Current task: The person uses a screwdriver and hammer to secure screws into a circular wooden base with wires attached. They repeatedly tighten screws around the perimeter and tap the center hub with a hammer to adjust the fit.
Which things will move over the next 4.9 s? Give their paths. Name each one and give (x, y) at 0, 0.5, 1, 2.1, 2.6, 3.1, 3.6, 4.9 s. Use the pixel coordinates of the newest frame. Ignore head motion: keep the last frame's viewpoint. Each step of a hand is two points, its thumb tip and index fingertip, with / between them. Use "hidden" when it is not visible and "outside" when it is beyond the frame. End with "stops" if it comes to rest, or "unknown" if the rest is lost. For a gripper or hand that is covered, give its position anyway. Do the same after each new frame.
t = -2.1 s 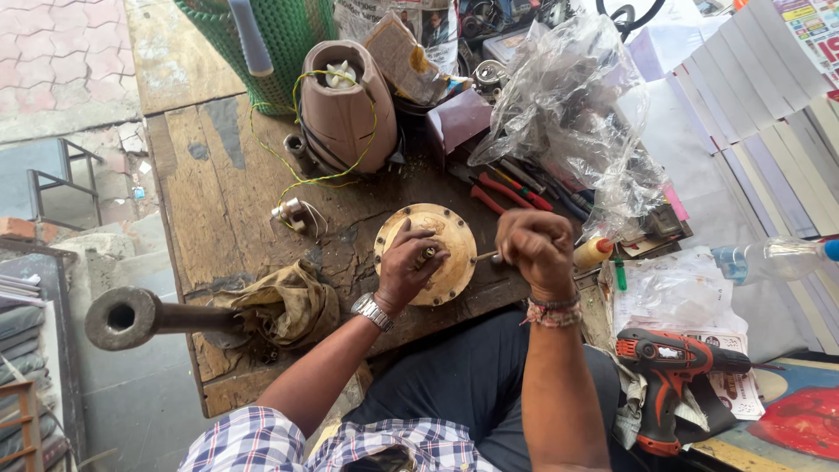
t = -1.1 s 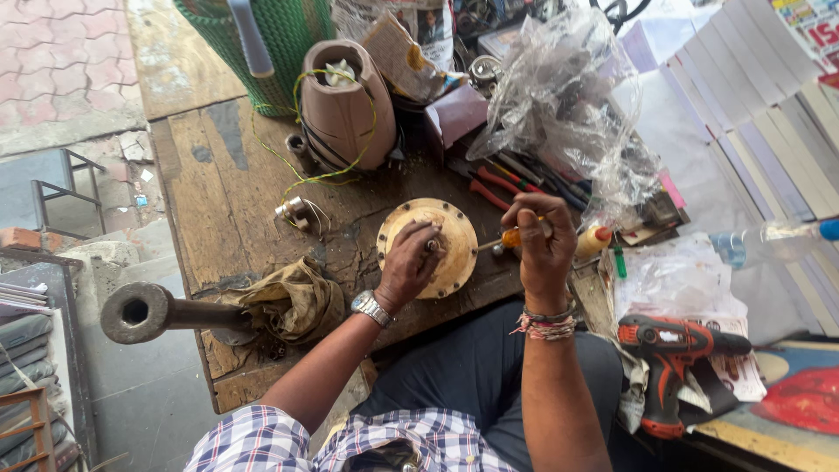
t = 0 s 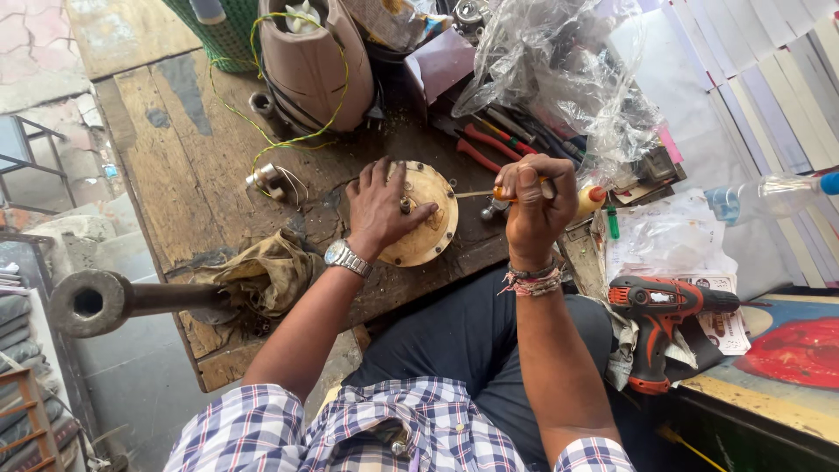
round cream-colored base with center hub: (406, 214) (408, 211) (409, 210) (410, 210) (408, 207) (402, 217) (400, 225) (389, 230)
orange-handled screwdriver: (505, 193) (484, 174) (466, 154) (483, 141) (485, 145) (463, 237) (466, 274) (469, 268)
left hand: (431, 208)/(399, 161) (434, 206)/(402, 160) (436, 205)/(401, 158) (434, 202)/(401, 157) (433, 200)/(402, 158) (425, 199)/(426, 198) (420, 189)/(405, 218) (426, 226)/(409, 237)
right hand: (527, 168)/(528, 173) (499, 151)/(484, 162) (465, 102)/(460, 131) (461, 136)/(476, 84) (491, 138)/(485, 99) (455, 242)/(461, 204) (411, 264)/(426, 212) (426, 253)/(425, 208)

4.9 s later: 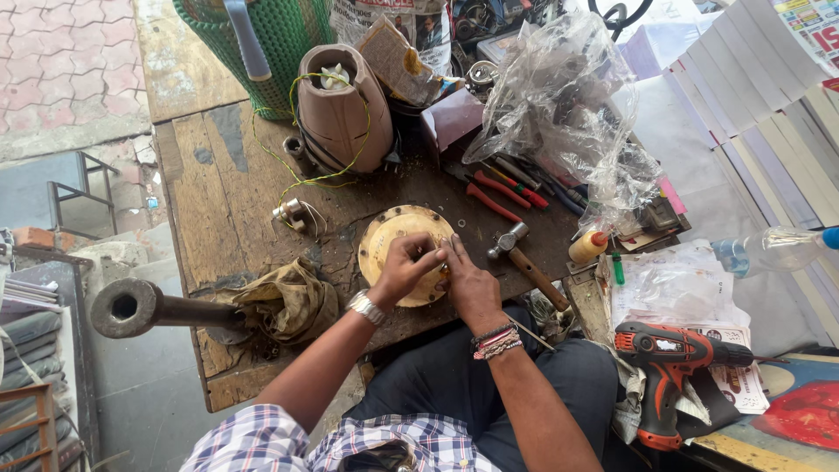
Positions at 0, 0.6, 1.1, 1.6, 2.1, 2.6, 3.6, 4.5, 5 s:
round cream-colored base with center hub: (409, 256) (410, 253) (417, 252) (415, 235) (417, 234) (417, 235) (410, 235) (407, 242) (419, 235)
orange-handled screwdriver: (482, 298) (469, 273) (543, 246) (521, 245) (497, 240) (482, 209) (473, 304) (465, 272) (515, 244)
left hand: (443, 252)/(428, 262) (427, 270)/(429, 205) (438, 241)/(411, 191) (433, 221)/(401, 190) (434, 222)/(402, 190) (435, 221)/(403, 191) (439, 225)/(434, 219) (432, 247)/(416, 191) (441, 223)/(425, 190)
right hand: (442, 281)/(444, 238) (463, 279)/(461, 230) (531, 248)/(573, 222) (513, 250)/(551, 222) (489, 246)/(499, 221) (476, 225)/(474, 189) (424, 295)/(441, 241) (452, 272)/(458, 256) (558, 233)/(525, 241)

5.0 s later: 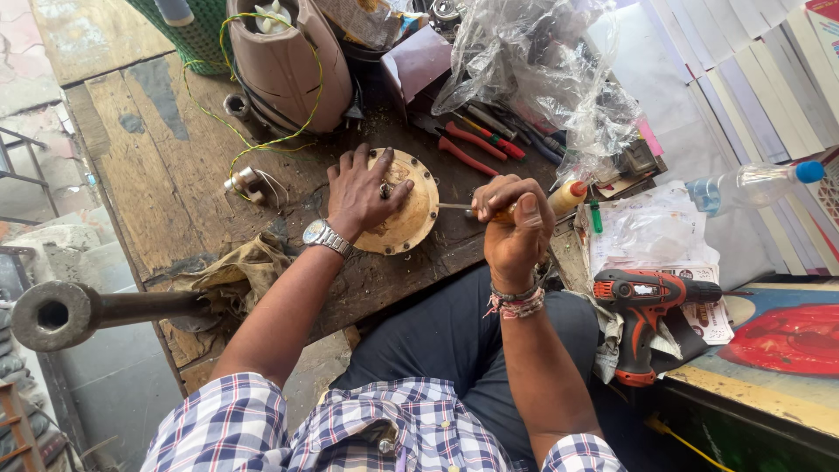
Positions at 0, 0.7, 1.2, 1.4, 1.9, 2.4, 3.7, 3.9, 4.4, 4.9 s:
orange-handled screwdriver: (490, 211) (482, 210) (463, 247) (457, 236) (453, 179) (454, 181) (488, 176) (526, 169) (507, 156) (507, 156)
left hand: (410, 187)/(390, 151) (411, 187)/(390, 151) (409, 188)/(386, 152) (409, 192)/(384, 155) (405, 183)/(381, 148) (407, 188)/(381, 152) (397, 199)/(380, 158) (383, 197)/(385, 179) (387, 191)/(383, 178) (390, 176)/(376, 149)
right hand: (536, 197)/(500, 206) (511, 200)/(498, 188) (488, 270)/(477, 243) (480, 239)/(471, 221) (438, 177)/(431, 187) (423, 152)/(421, 158) (492, 180)/(502, 161) (542, 175)/(551, 164) (465, 173)/(461, 166) (435, 182)/(435, 172)

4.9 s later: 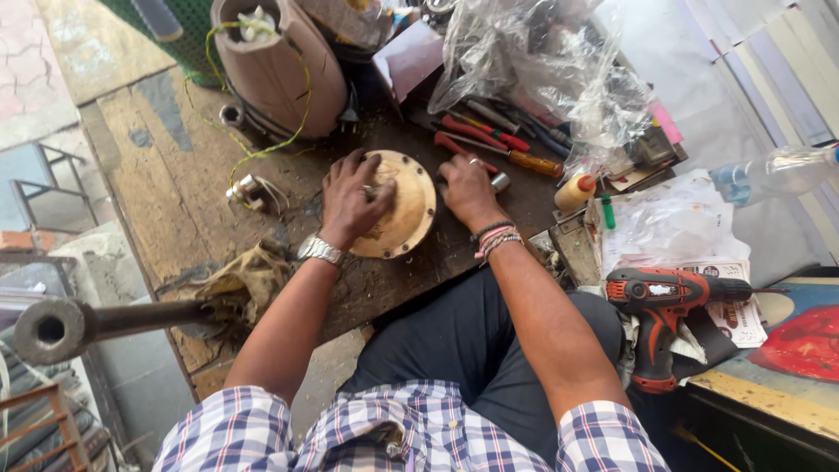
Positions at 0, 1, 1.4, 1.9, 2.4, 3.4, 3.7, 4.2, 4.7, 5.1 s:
orange-handled screwdriver: (515, 157) (515, 157) (515, 157) (511, 156) (501, 147) (466, 193) (447, 180) (451, 171) (448, 180) (441, 181)
small metal ring: hidden (434, 185) (434, 190) (440, 203) stops
left hand: (392, 184)/(378, 157) (378, 163)/(368, 148) (383, 169)/(370, 148) (395, 179)/(378, 150) (404, 191)/(384, 150) (390, 191)/(386, 181) (390, 193)/(385, 175) (389, 195)/(386, 177) stops
right hand: (442, 186)/(441, 176) (437, 184)/(437, 180) (436, 186)/(434, 184) (514, 159)/(514, 146) (519, 160)/(522, 139) (460, 190)/(480, 153) (434, 190)/(438, 136) (437, 181)/(443, 137) (457, 186)/(441, 152) (434, 187)/(433, 146)

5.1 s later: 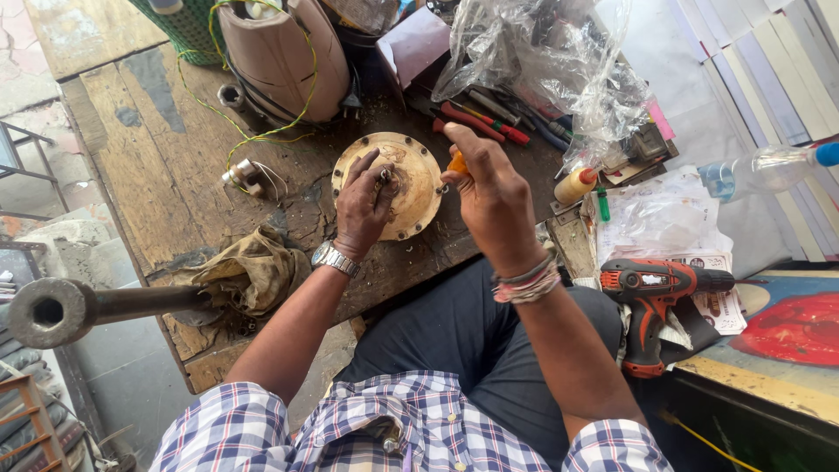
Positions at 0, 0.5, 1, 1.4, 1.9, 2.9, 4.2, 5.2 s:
orange-handled screwdriver: (458, 165) (465, 161) (465, 189) (462, 231) (464, 228) (468, 231) (499, 144) (500, 148)
small metal ring: (443, 189) (443, 187) (441, 185) (440, 190) (441, 185) (439, 178) (437, 170) (441, 171)
left hand: (396, 182)/(391, 168) (396, 182)/(391, 167) (399, 184)/(381, 153) (400, 153)/(400, 167) (406, 156)/(386, 184) (378, 166)/(392, 166) (392, 170)/(364, 140) (393, 173)/(366, 140)
right hand: (445, 173)/(450, 130) (464, 161)/(466, 127) (456, 188)/(458, 152) (392, 236)/(404, 161) (393, 237)/(399, 164) (401, 234)/(399, 161) (511, 169)/(519, 153) (505, 200)/(493, 205)

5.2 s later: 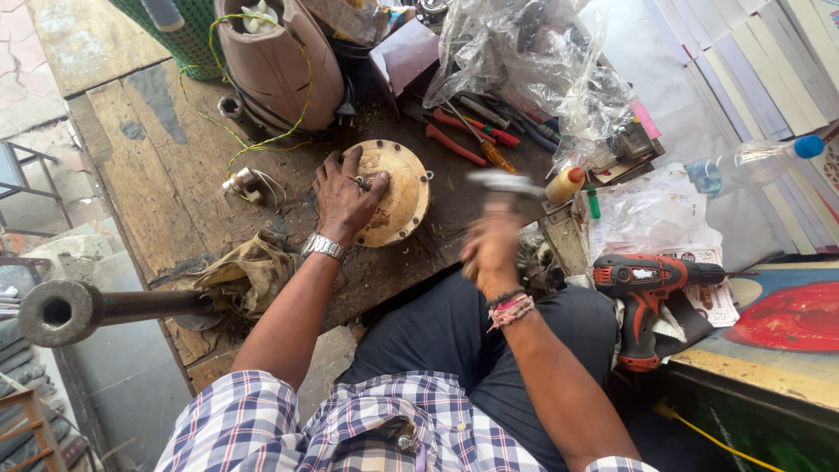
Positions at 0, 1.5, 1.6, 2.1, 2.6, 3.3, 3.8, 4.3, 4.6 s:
orange-handled screwdriver: (486, 147) (486, 147) (486, 147) (486, 147) (481, 145) (480, 143) (492, 149) (471, 162) (460, 171)
small metal ring: (430, 174) (433, 192) (433, 188) (432, 190) (433, 186) (435, 207) (436, 190) stops
left hand: (383, 178)/(356, 148) (390, 170)/(375, 198) (391, 172)/(374, 196) (394, 210)/(381, 165) (393, 185)/(367, 151) (397, 187)/(383, 151) (394, 180)/(374, 149) stops
right hand: (493, 198)/(481, 204) (375, 242)/(394, 189) (375, 242)/(394, 188) (448, 178)/(453, 159) (499, 153)/(501, 142) (494, 160)/(498, 141) (501, 155)/(527, 111) (481, 164)/(501, 115) (471, 177)/(470, 133)

